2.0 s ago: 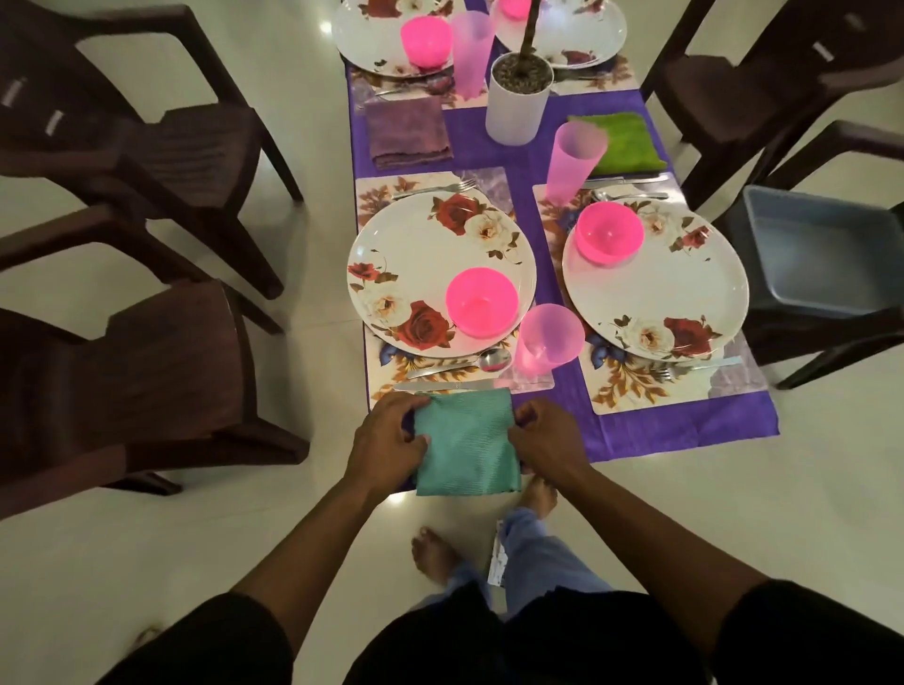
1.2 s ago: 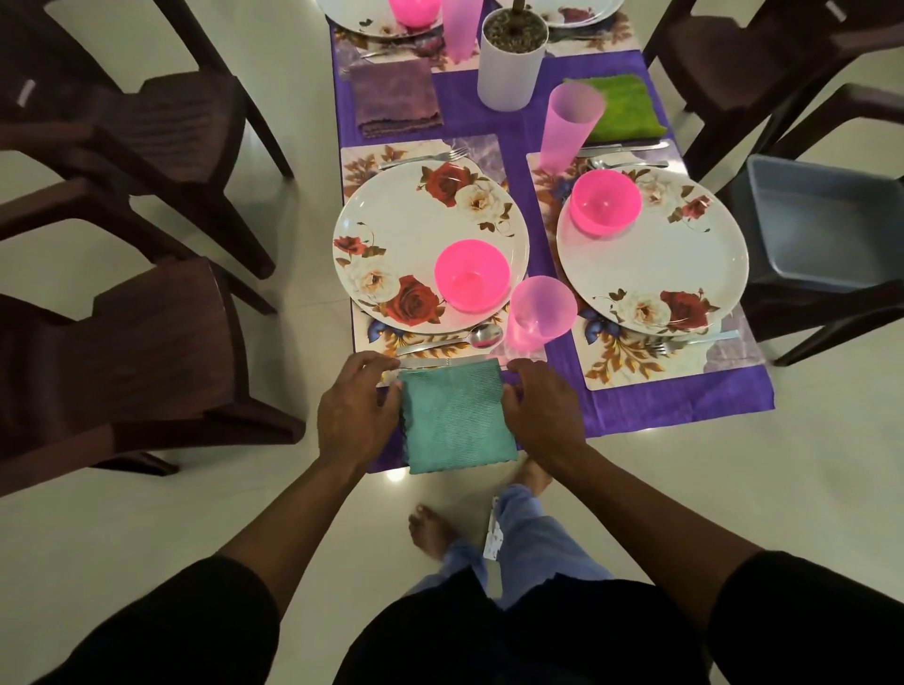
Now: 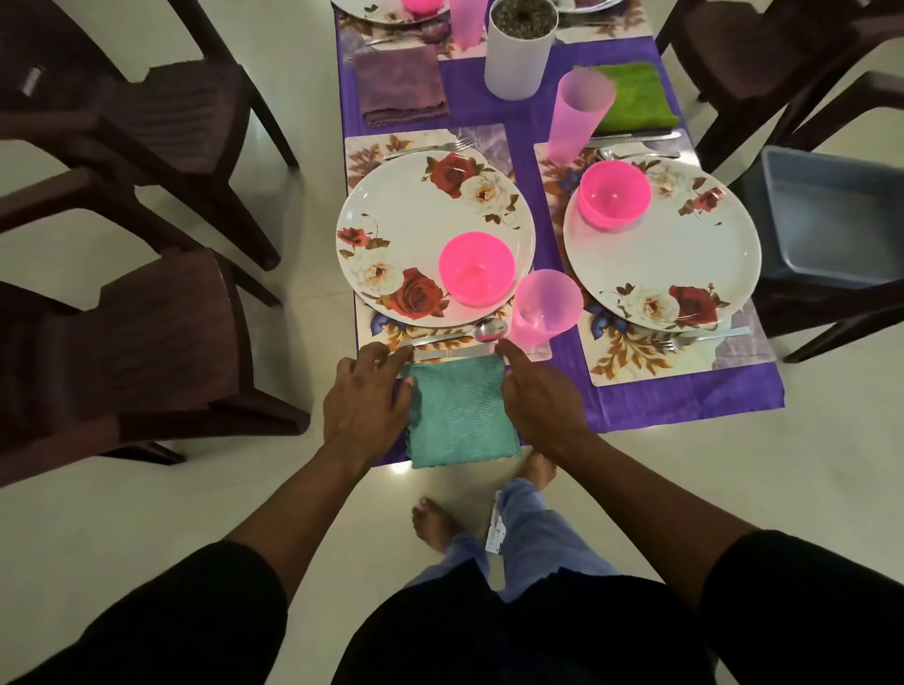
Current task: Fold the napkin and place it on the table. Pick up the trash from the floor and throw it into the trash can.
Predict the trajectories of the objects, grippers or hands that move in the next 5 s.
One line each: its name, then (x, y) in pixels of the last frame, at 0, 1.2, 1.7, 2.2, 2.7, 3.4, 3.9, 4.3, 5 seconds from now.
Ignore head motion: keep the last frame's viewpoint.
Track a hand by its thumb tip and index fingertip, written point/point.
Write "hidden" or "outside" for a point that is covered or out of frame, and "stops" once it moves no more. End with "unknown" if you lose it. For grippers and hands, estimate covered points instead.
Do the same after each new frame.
teal cloth napkin: (462, 411) (461, 414) (462, 412) (459, 413) (459, 413) (459, 418) (459, 429) (446, 455) (446, 455)
left hand: (410, 376)/(403, 352) (419, 388)/(399, 358) (425, 403)/(391, 365) (414, 416)/(389, 386) (406, 409)/(397, 421) (412, 411)/(401, 426) (394, 419)/(380, 423) (335, 412)/(332, 402) (39, 389)/outside
right hand: (508, 377)/(504, 341) (512, 379)/(510, 348) (512, 390)/(517, 358) (509, 390)/(521, 406) (509, 393)/(517, 407) (509, 399)/(516, 412) (502, 391)/(511, 402) (413, 386)/(416, 389) (99, 290)/(79, 231)

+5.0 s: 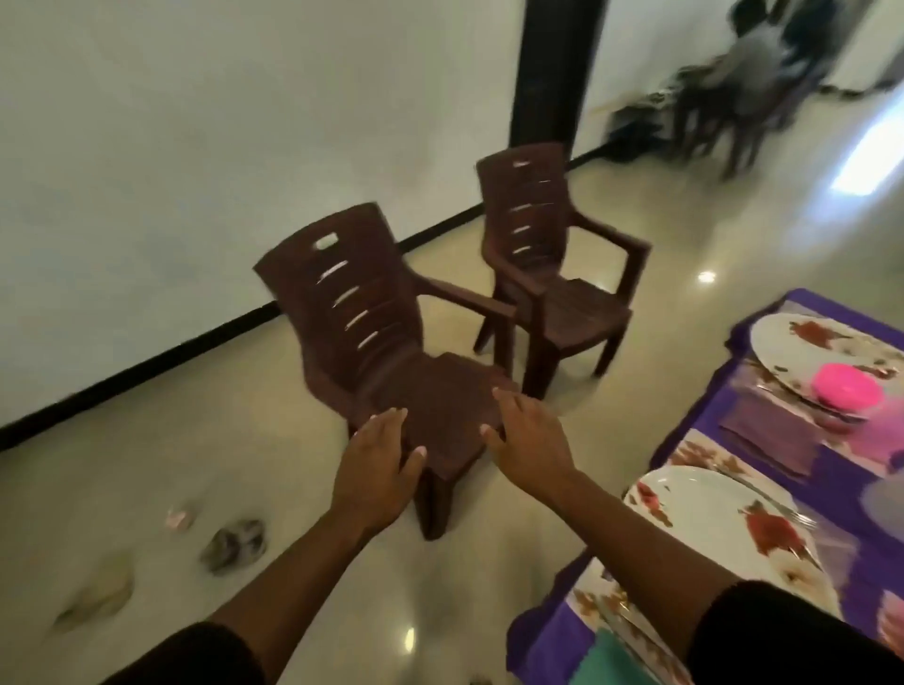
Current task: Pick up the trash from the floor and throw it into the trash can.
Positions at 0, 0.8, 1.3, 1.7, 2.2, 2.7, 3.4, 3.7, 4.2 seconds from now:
crumpled brown paper bag with purple print: (234, 545) (234, 545) (234, 545) (234, 545) (194, 593) (190, 626) outside outside (140, 645)
small pink milkshake carton: (179, 518) (179, 518) (179, 518) (179, 518) (179, 518) (179, 518) (179, 518) (179, 518) (140, 568)
left hand: (419, 445)/(399, 410) outside/(16, 684) outside (88, 630)/(87, 623) (173, 669)/(179, 662) (160, 658)/(175, 660) outside outside (76, 649)/(82, 647)
right hand: (485, 423)/(498, 388) (78, 567)/(86, 538) (71, 561)/(77, 546) (140, 553)/(147, 546) (192, 583)/(204, 561) (185, 606)/(184, 599) (132, 616)/(134, 622) (98, 594)/(96, 597) (99, 586)/(94, 571)

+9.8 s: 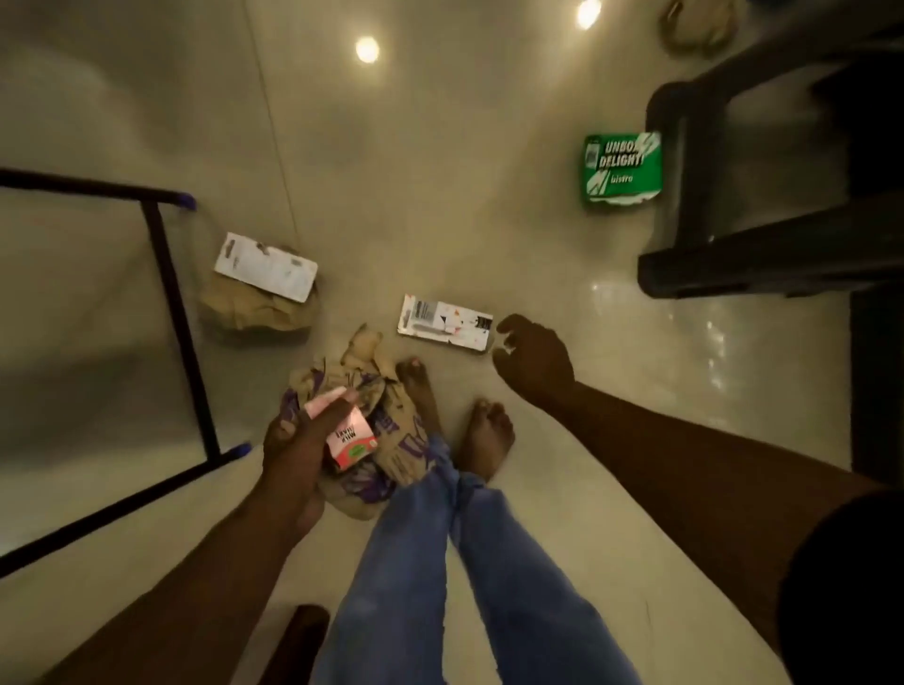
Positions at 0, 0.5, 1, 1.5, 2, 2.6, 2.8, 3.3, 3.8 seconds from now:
crumpled brown paper bag with purple print: (370, 435) (404, 430) (403, 400) (437, 392) (501, 229) outside outside outside outside
small pink milkshake carton: (342, 428) (376, 424) (381, 398) (423, 360) (475, 217) outside outside outside outside
folded plain brown paper: (367, 350) (425, 360) (423, 332) (453, 242) outside outside outside hidden hidden
white Camlin package with colored triangles: (445, 323) (447, 343) (455, 330) (460, 329) (534, 203) outside outside outside outside
left hand: (352, 398)/(341, 387) (393, 396)/(395, 398) (394, 373)/(397, 374) (431, 320)/(436, 316) (611, 78)/(560, 99) outside outside outside outside
right hand: (498, 354)/(503, 330) (474, 361)/(483, 323) (473, 344)/(477, 345) (502, 335)/(489, 290) (636, 149)/(669, 73) outside outside outside outside

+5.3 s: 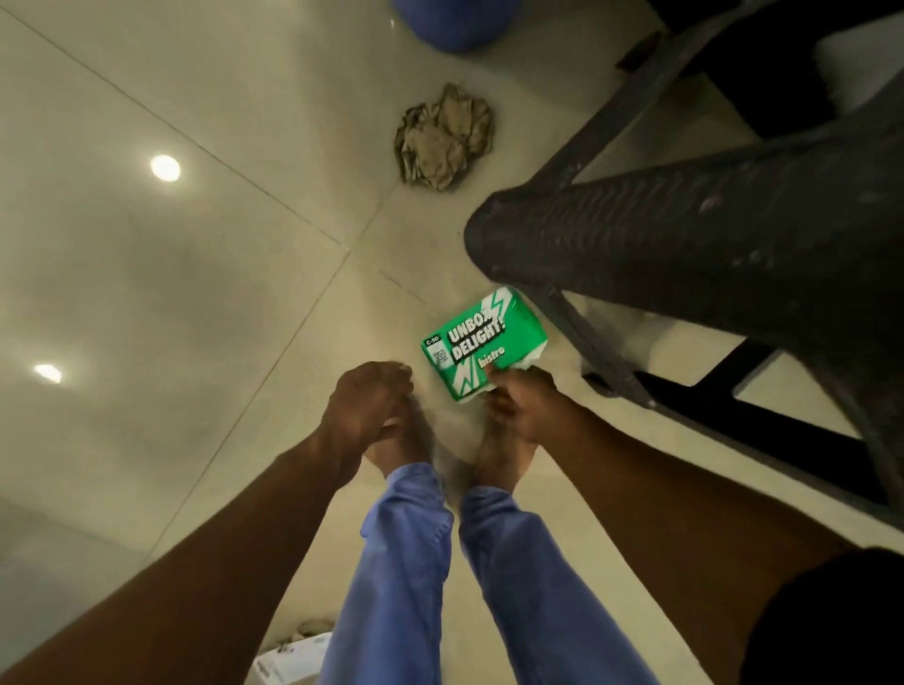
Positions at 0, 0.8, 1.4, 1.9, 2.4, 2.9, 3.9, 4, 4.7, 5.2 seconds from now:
green bistro food box: (484, 342) (324, 310) (328, 391) (284, 417) (128, 609) outside outside outside outside outside
crumpled brown paper ball: (444, 137) (444, 137) (453, 122) (327, 303) (252, 546) outside (458, 666) (438, 666) (415, 678) outside
white Camlin card with brown paper: (294, 658) (294, 658) (294, 658) (294, 658) (294, 658) (294, 658) (315, 645) (307, 649) (332, 630) (324, 609)
left hand: (406, 377)/(414, 374) (299, 278)/(296, 273) (294, 371)/(296, 367) (214, 423)/(224, 410) outside/(71, 680) outside outside outside outside outside
right hand: (479, 374)/(492, 379) (440, 235)/(427, 192) (433, 173)/(442, 77) (269, 380)/(245, 265) outside/(74, 670) outside (338, 670)/(331, 662) (326, 677)/(323, 665) (362, 681)/(347, 670) (353, 661)/(350, 657)

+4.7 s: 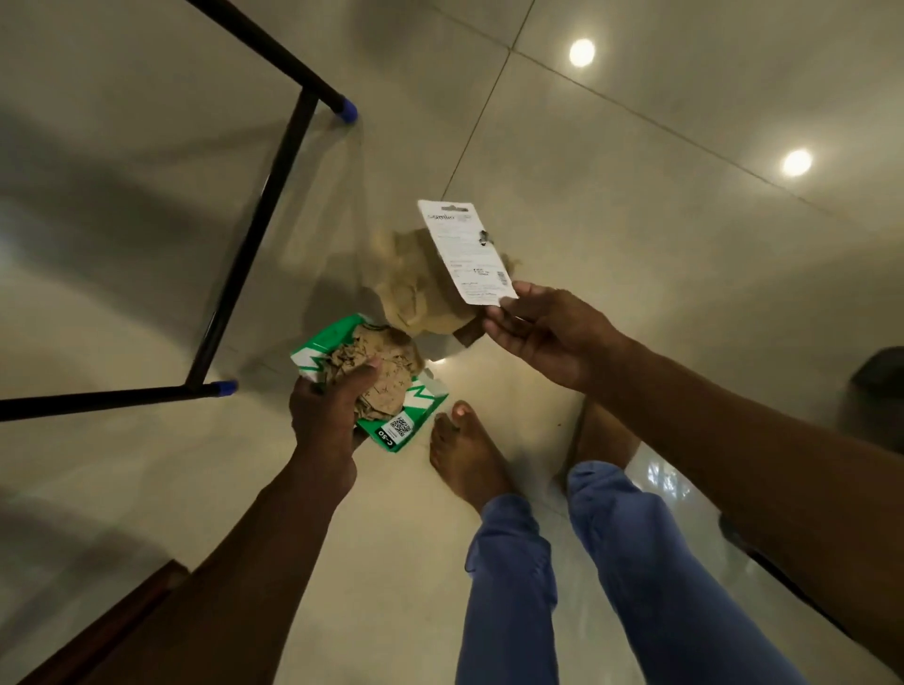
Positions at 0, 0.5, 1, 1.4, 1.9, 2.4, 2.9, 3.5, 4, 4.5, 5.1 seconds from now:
green bistro food box: (370, 384) (351, 362) (388, 356) (486, 391) hidden hidden hidden hidden outside outside outside
crumpled brown paper ball: (371, 370) (354, 342) (392, 334) (469, 364) hidden hidden hidden hidden hidden hidden hidden
white Camlin card with brown paper: (452, 264) (503, 252) (522, 237) (807, 86) hidden hidden hidden hidden outside outside outside
left hand: (380, 368)/(348, 353) (356, 346)/(321, 327) (402, 329)/(367, 305) (500, 317)/(455, 277) unknown
right hand: (502, 309)/(491, 289) (545, 296)/(544, 291) (638, 205)/(646, 220) outside unknown

